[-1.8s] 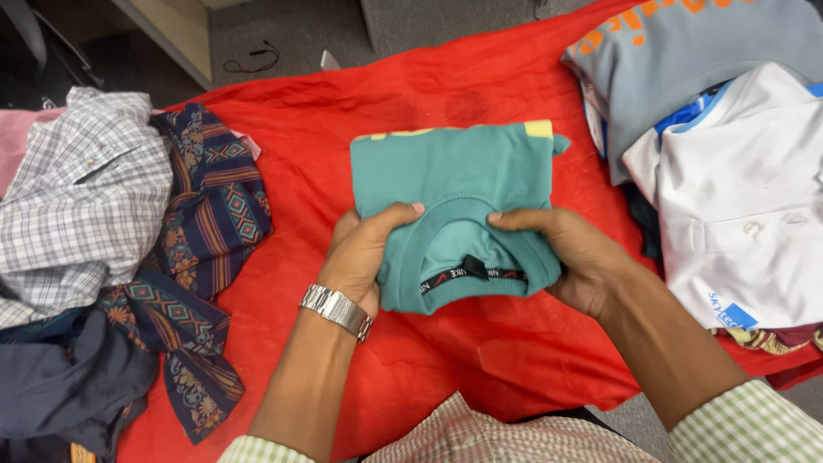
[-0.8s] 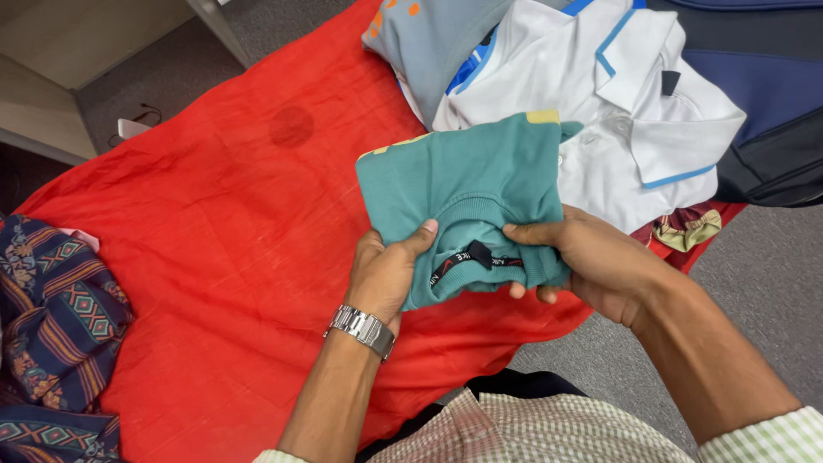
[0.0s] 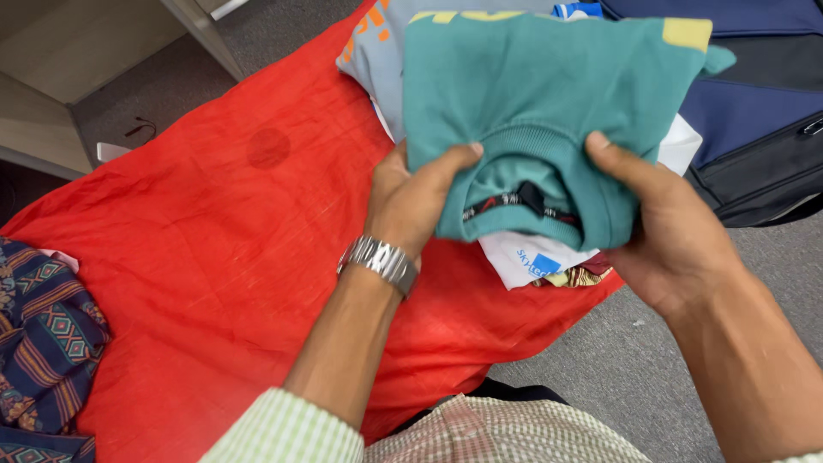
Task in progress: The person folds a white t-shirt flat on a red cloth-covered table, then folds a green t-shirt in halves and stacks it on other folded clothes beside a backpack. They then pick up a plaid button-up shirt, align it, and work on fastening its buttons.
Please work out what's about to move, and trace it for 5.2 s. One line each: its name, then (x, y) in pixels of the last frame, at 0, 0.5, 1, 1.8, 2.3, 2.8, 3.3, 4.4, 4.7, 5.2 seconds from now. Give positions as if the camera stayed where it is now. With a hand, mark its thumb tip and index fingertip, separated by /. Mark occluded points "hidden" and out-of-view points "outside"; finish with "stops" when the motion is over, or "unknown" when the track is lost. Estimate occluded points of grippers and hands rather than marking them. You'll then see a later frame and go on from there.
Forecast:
folded green t-shirt: (547, 116) (562, 132) (552, 123) (547, 162) stops
white and grey plaid button-up shirt: outside outside outside outside outside outside outside outside (246, 267) (277, 292)
left hand: (468, 160)/(462, 149) (492, 130)/(455, 101) (498, 235)/(507, 152) (310, 300)/(300, 278) (63, 435)/(95, 419) outside outside outside (106, 423)/(148, 419) (80, 396)/(140, 354)
right hand: (586, 154)/(559, 163) (571, 194)/(557, 216) (528, 231)/(554, 164) (323, 304)/(337, 265) (186, 413)/(221, 379) (134, 457)/(165, 445) (112, 461)/(136, 452) (128, 405)/(143, 402) (171, 317)/(171, 316) (229, 343)/(234, 324)

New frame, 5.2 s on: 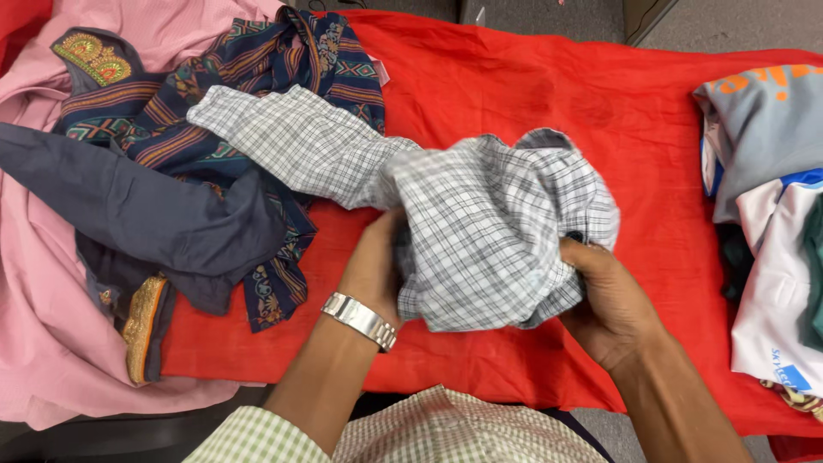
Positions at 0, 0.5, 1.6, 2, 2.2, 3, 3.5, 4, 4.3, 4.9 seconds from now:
white and grey plaid button-up shirt: (457, 219) (467, 246) (425, 224) (432, 202) (405, 185) (438, 222) (433, 233) (443, 207) (431, 214) (428, 225)
left hand: (401, 200)/(438, 198) (497, 247)/(498, 239) (518, 285)/(540, 256) (511, 251)/(515, 249) (543, 222)/(545, 218) (589, 276)/(582, 276) (618, 274)/(611, 266) (649, 255)/(649, 248) (629, 253)/(631, 250) (525, 302)/(522, 300)
right hand: (558, 245)/(537, 230) (578, 247)/(540, 251) (521, 292)/(514, 301) (540, 266)/(551, 317) (562, 252)/(542, 252) (591, 297)/(583, 294) (619, 289)/(611, 298) (666, 275)/(629, 271) (634, 267)/(607, 275) (540, 299)/(529, 301)

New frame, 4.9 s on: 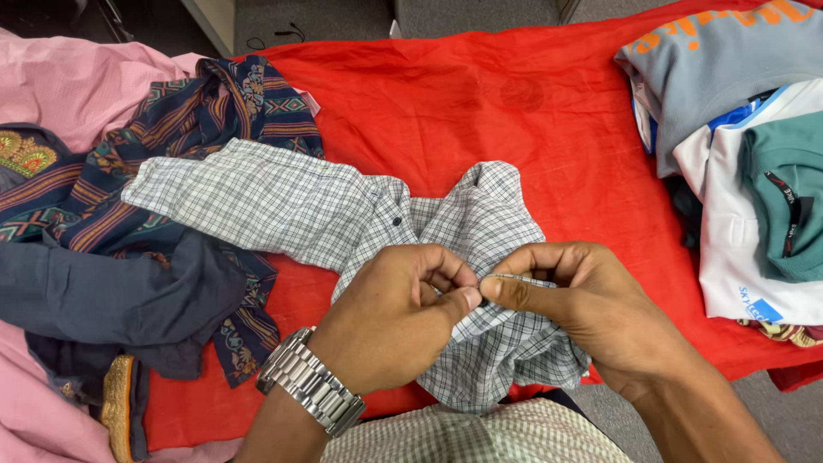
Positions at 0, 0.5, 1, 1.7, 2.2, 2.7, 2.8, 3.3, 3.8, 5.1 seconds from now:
white and grey plaid button-up shirt: (392, 231) (383, 236) (429, 235) (505, 281) (537, 270) (529, 273) (527, 272) (475, 245) (476, 272) (485, 263)
left hand: (480, 293)/(479, 291) (475, 274)/(472, 266) (520, 274)/(506, 292) (423, 296)/(401, 270) (459, 315)/(423, 302) (446, 345)/(452, 341) (445, 341)/(453, 337) (487, 297)/(488, 286) (474, 275)/(477, 264) (400, 272)/(395, 267)
right hand: (497, 285)/(489, 290) (497, 281)/(490, 288) (612, 220)/(599, 222) (793, 188)/outside (784, 157)/(793, 164) (794, 135)/(756, 128) (771, 138)/(746, 136) (481, 307)/(464, 287) (489, 274)/(491, 282) (690, 201)/(691, 200)

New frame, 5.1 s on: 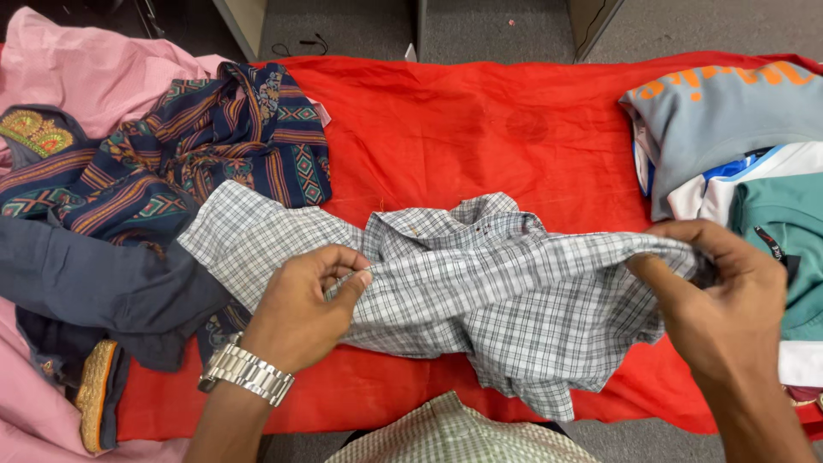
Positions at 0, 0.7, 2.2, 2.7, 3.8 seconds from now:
white and grey plaid button-up shirt: (450, 283) (404, 285) (395, 288) (403, 281) (449, 302)
left hand: (369, 280)/(366, 275) (376, 336)/(378, 322) (378, 297)/(383, 289) (461, 346)/(470, 335) (408, 298)/(418, 294)
right hand: (649, 251)/(652, 251) (413, 270)/(402, 237) (441, 313)/(449, 293) (479, 290)/(470, 272) (436, 299)/(459, 322)

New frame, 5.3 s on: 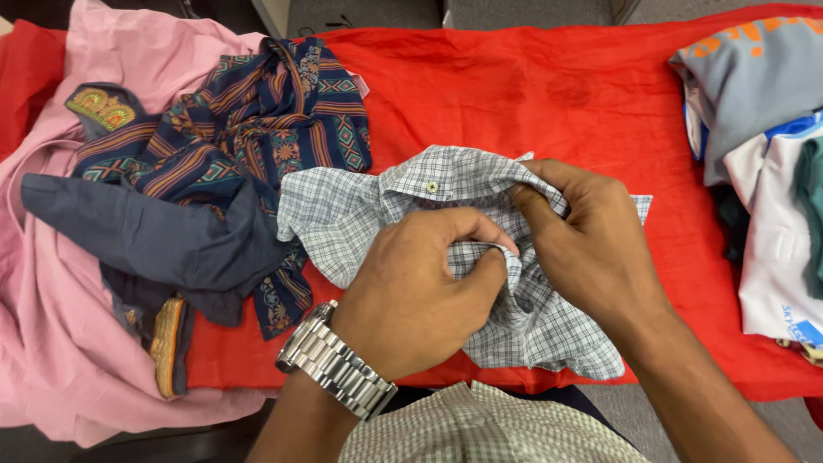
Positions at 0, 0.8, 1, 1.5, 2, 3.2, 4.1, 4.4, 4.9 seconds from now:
white and grey plaid button-up shirt: (463, 244) (511, 263) (502, 260) (468, 227) (467, 244) (468, 246) (446, 255) (466, 258) (477, 262)
left hand: (485, 269)/(493, 266) (480, 238)/(478, 231) (458, 206)/(460, 196) (483, 253)/(483, 241) (453, 224)/(455, 217) (457, 222)/(456, 214) (420, 238)/(417, 231) (431, 228)/(430, 224) (453, 231)/(447, 219)
right hand: (513, 200)/(504, 198) (531, 214)/(518, 189) (524, 210)/(518, 190) (491, 222)/(493, 207) (483, 229)/(476, 220) (473, 199)/(472, 189) (441, 243)/(435, 220) (447, 266)/(441, 228) (470, 222)/(467, 212)

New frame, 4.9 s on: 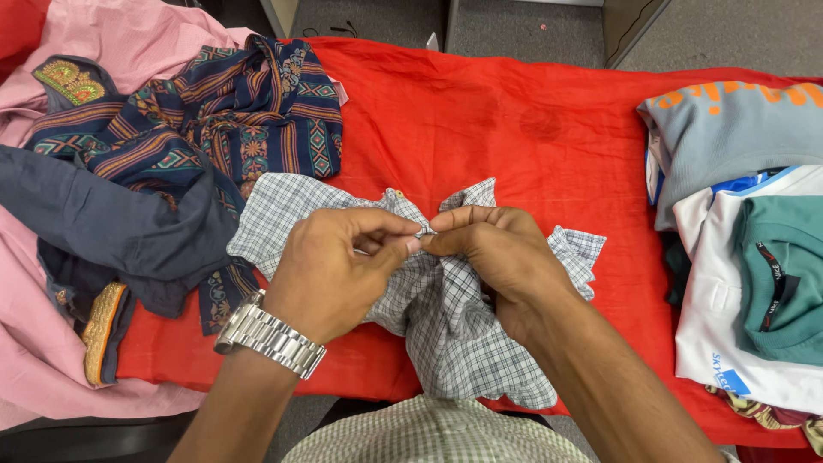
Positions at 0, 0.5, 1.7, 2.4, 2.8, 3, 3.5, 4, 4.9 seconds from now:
white and grey plaid button-up shirt: (431, 283) (428, 284) (388, 246) (400, 257) (426, 248) (414, 249) (398, 253) (384, 261) (386, 221)
left hand: (413, 248)/(411, 234) (387, 216)/(385, 228) (241, 253)/(228, 247) (443, 190)/(429, 168) (467, 179)/(464, 168) (478, 195)/(477, 185) (477, 202)/(477, 199) (474, 216)/(484, 209) (508, 287)/(501, 278)
right hand: (432, 242)/(432, 231) (419, 261)/(432, 247) (495, 274)/(502, 255) (534, 287)/(516, 247) (568, 225)/(564, 217) (560, 244)/(558, 221) (478, 304)/(475, 289) (497, 297)/(471, 261) (531, 273)/(539, 238)

